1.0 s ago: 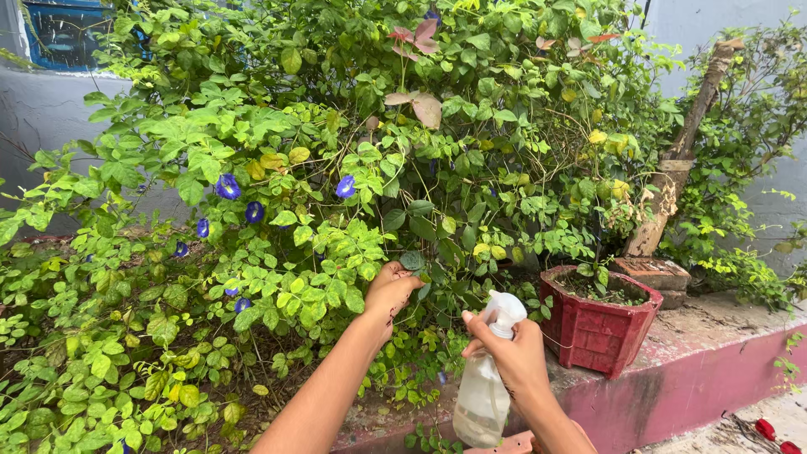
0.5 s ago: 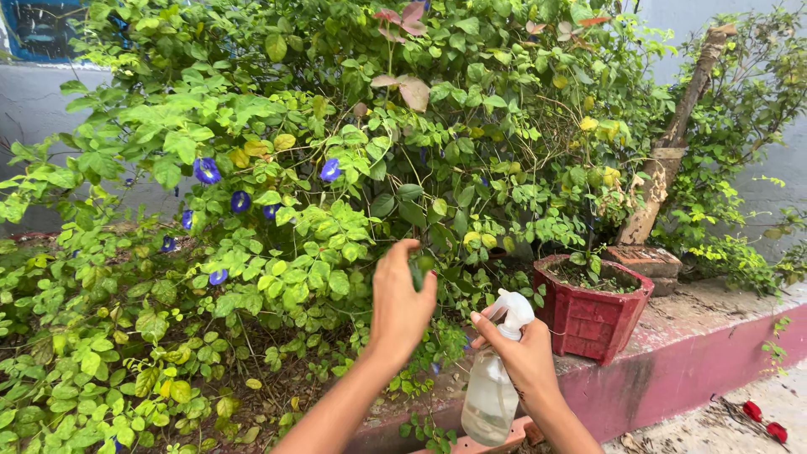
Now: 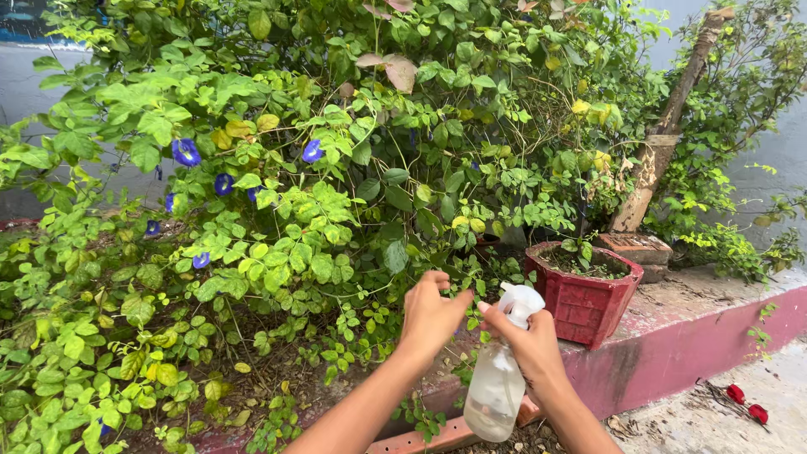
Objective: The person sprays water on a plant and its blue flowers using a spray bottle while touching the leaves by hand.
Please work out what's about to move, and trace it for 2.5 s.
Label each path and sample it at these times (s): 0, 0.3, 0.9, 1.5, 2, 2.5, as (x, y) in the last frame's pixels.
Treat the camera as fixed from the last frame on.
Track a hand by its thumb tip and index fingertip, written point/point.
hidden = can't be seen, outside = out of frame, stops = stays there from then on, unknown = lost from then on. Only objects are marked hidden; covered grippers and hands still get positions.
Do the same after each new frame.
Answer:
translucent spray bottle with white nozzle: (499, 372) (501, 372) (493, 373) (485, 377) (483, 383) (479, 391)
left hand: (468, 291)/(440, 274) (446, 243)/(423, 267) (431, 269)/(427, 262) (426, 269)/(425, 261) (430, 265)/(424, 257) (432, 274)/(422, 260)
right hand: (485, 309)/(489, 316) (486, 310)/(492, 315) (471, 316)/(484, 320) (468, 315)/(473, 326) (468, 320)/(471, 337) (467, 327)/(466, 338)

